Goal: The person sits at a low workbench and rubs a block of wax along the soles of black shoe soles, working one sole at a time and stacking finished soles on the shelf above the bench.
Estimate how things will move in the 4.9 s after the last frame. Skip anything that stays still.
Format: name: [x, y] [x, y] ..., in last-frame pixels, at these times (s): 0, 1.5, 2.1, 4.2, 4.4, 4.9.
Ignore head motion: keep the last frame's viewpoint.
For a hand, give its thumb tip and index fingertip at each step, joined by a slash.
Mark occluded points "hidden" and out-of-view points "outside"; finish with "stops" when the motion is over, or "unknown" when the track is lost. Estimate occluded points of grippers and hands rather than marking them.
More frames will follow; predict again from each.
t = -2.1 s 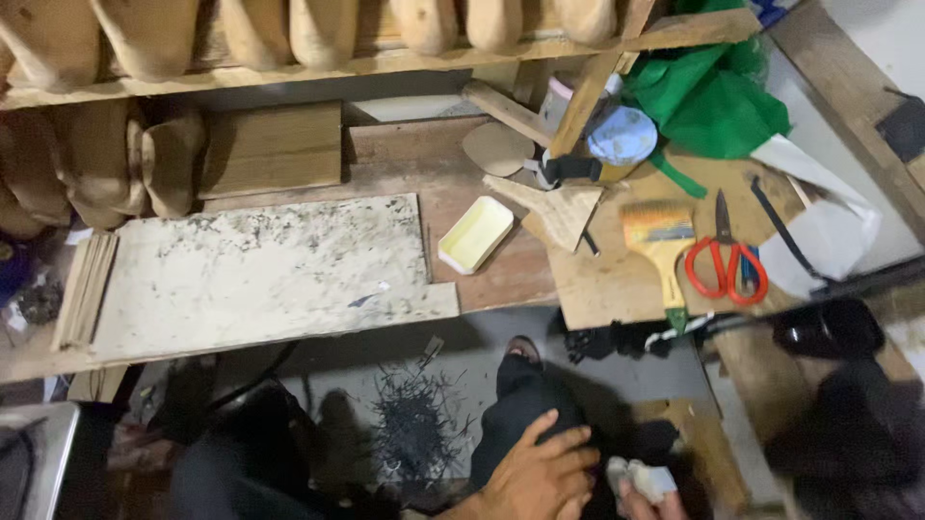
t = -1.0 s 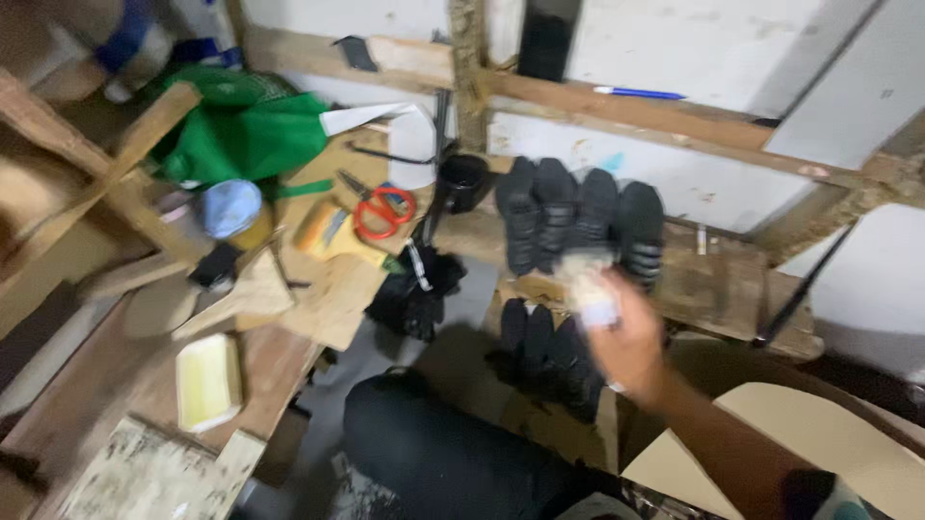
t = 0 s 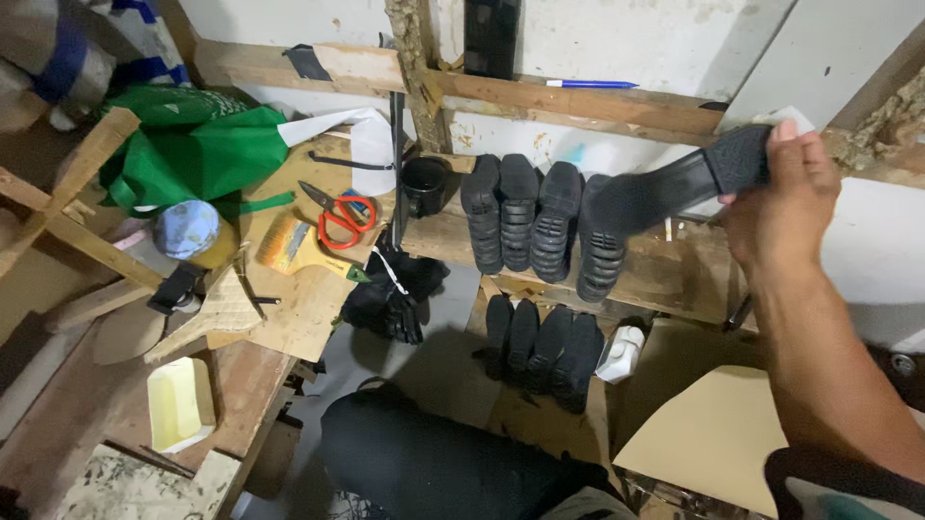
small whitish applicator wad: [789, 121] hidden hidden hidden hidden [254, 418]
black rubber shoe sole: [679, 181] [315, 512] [377, 460] outside outside outside
stack of black shoe soles: [601, 248] [601, 248] [613, 225] outside outside outside
left hand: [412, 462]/[414, 456] outside/[330, 485] [387, 479]/[386, 456] outside outside outside

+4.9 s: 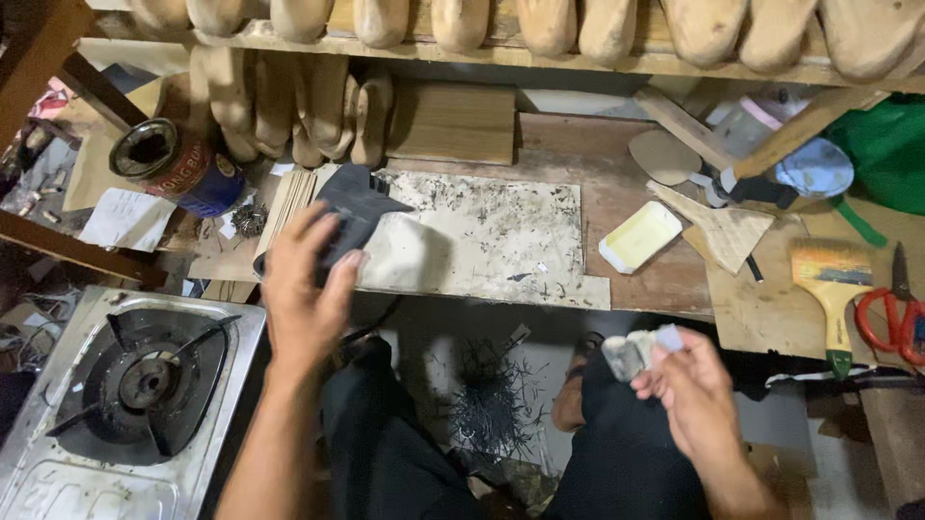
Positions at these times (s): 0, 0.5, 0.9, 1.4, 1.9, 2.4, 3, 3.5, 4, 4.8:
small whitish applicator wad: [639, 351] [658, 284] [658, 236] [643, 240] [628, 213] [526, 210] [516, 196] [559, 182] [557, 192] [499, 244]
black rubber shoe sole: [347, 217] [500, 254] [499, 254] [505, 247] stops
left hand: [351, 263]/[329, 225] [466, 314]/[445, 274] [460, 313]/[448, 277] [450, 314]/[434, 275] [464, 309]/[441, 274] [466, 305]/[439, 269] stops
right hand: [661, 354]/[658, 335] [673, 287]/[668, 282] [662, 240]/[671, 231] [647, 240]/[654, 231] [634, 219]/[640, 208] [525, 219]/[530, 196] [520, 205]/[516, 192] [559, 188]/[559, 179] [557, 195]/[563, 185] [512, 247]/[507, 233]

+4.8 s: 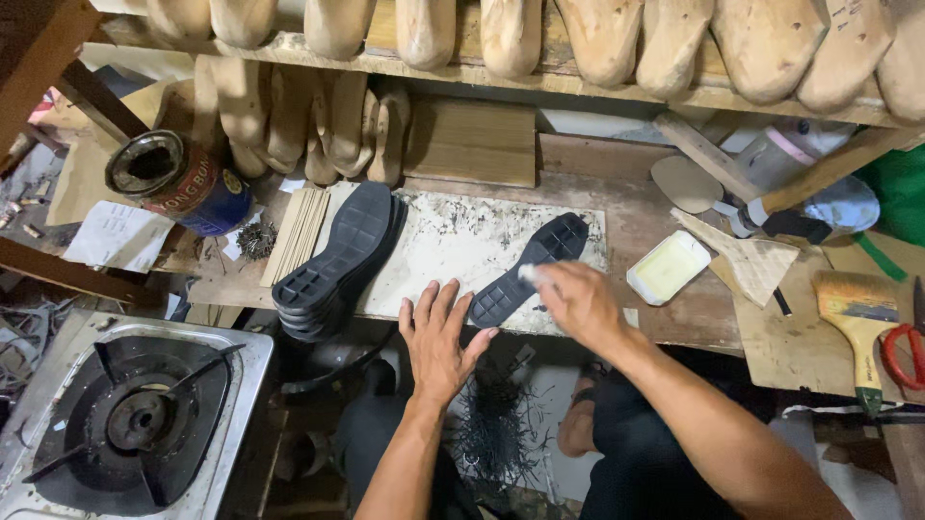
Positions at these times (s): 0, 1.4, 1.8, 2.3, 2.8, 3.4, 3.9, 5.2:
small whitish applicator wad: [530, 273] [706, 276] [707, 261] [682, 266] [685, 269] [569, 235] [564, 233] [490, 303]
right hand: [544, 277]/[539, 263] [719, 284]/[716, 265] [702, 269]/[702, 261] [683, 274]/[688, 263] [683, 275]/[693, 261] [575, 240]/[577, 229] [568, 241]/[568, 231] [512, 305]/[495, 296]

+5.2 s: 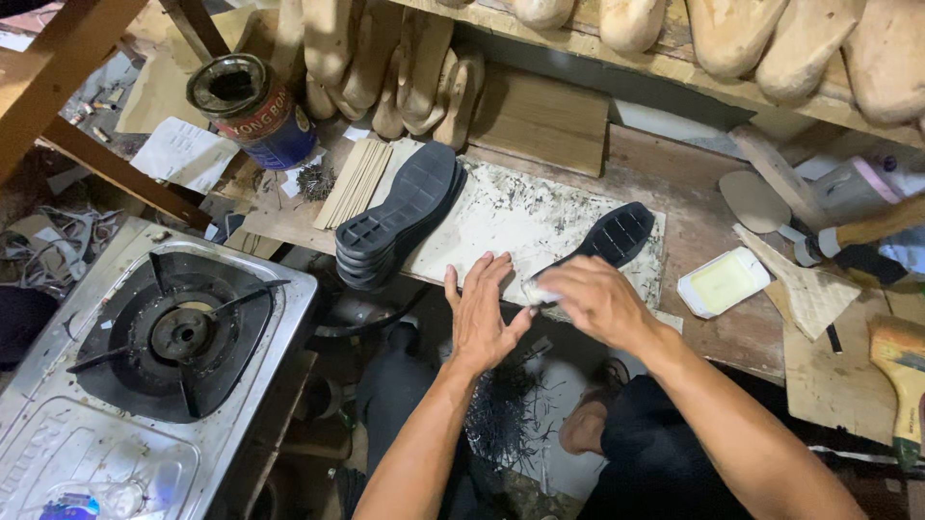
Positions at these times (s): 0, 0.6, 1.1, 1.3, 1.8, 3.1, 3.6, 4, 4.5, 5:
small whitish applicator wad: [538, 292] [613, 267] [562, 273] [568, 264] [554, 300] [559, 287] [618, 210] [614, 281] [568, 321] [582, 372]
black rubber shoe sole: [590, 256] [590, 256] [590, 256] [590, 256] [590, 256] [568, 286] stops
left hand: [531, 314]/[509, 266] [530, 316]/[515, 276] [528, 307]/[509, 261] [527, 305]/[507, 258] [512, 308]/[504, 259] [511, 346]/[494, 313] [514, 346]/[497, 312] [518, 351]/[505, 315] [521, 356]/[506, 321] [511, 359]/[507, 320]
right hand: [560, 297]/[545, 285] [614, 271]/[621, 255] [567, 275]/[570, 261] [562, 278]/[561, 263] [576, 304]/[561, 290] [581, 286]/[573, 272] [614, 219]/[615, 206] [626, 285]/[622, 271] [577, 331]/[574, 314] [608, 384]/[588, 364]

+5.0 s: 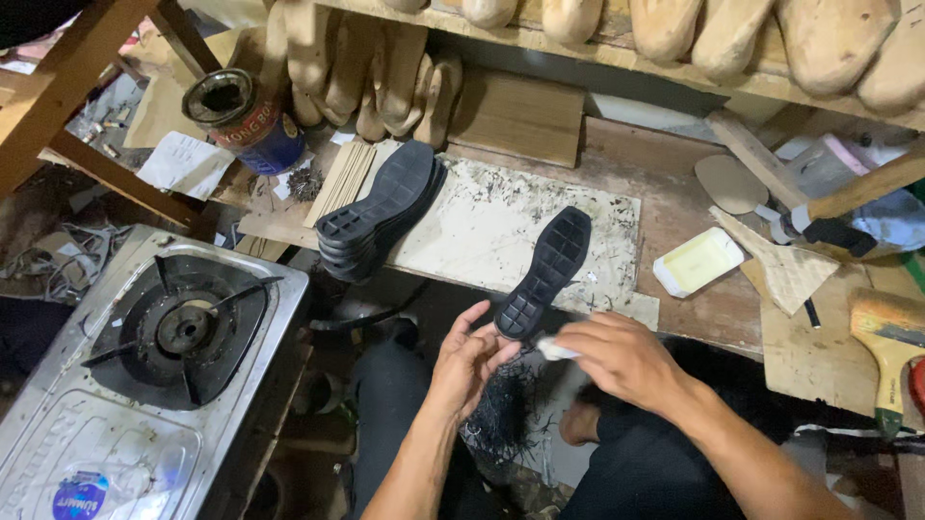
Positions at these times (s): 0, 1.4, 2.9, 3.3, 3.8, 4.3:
small whitish applicator wad: [555, 348] [569, 426] [615, 395] [631, 271] [578, 234] [616, 241]
black rubber shoe sole: [545, 273] [503, 116] [493, 123] stops
black rubber shoe sole: [382, 194] [382, 194] [465, 233] [551, 280] [545, 285] [552, 278]
left hand: [491, 340]/[488, 305] [473, 161]/[455, 131] [459, 279]/[444, 248] [510, 336]/[498, 309] stops
right hand: [581, 359]/[560, 340] [575, 432]/[571, 417] [618, 408]/[623, 387] [628, 279]/[634, 267] [583, 243]/[583, 227] [622, 249]/[621, 236]

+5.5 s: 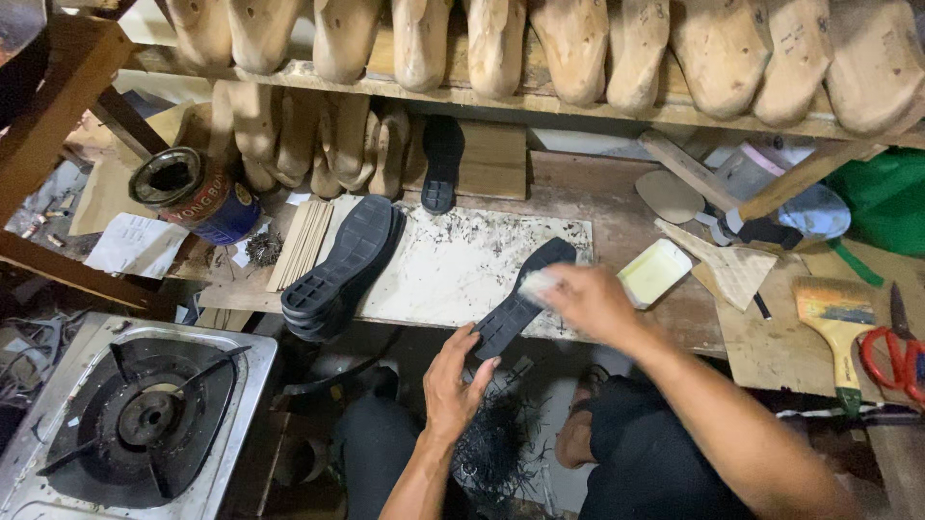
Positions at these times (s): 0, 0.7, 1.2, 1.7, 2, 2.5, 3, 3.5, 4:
small whitish applicator wad: [536, 286] [656, 273] [664, 269] [551, 263] [569, 242] [536, 269] [504, 288] [483, 322] [511, 312]
left hand: [494, 362]/[474, 335] [492, 356]/[467, 323] [491, 352]/[468, 319] [491, 349]/[469, 318] [490, 348]/[468, 316] [491, 344]/[468, 313] [490, 341]/[462, 308] [484, 342]/[448, 302] [486, 340]/[460, 307]
right hand: [544, 296]/[540, 282] [654, 279]/[661, 260] [661, 275]/[671, 260] [551, 268]/[554, 254] [565, 249]/[569, 236] [542, 273]/[540, 258] [506, 295]/[507, 282] [506, 326]/[488, 315] [521, 315]/[507, 304]

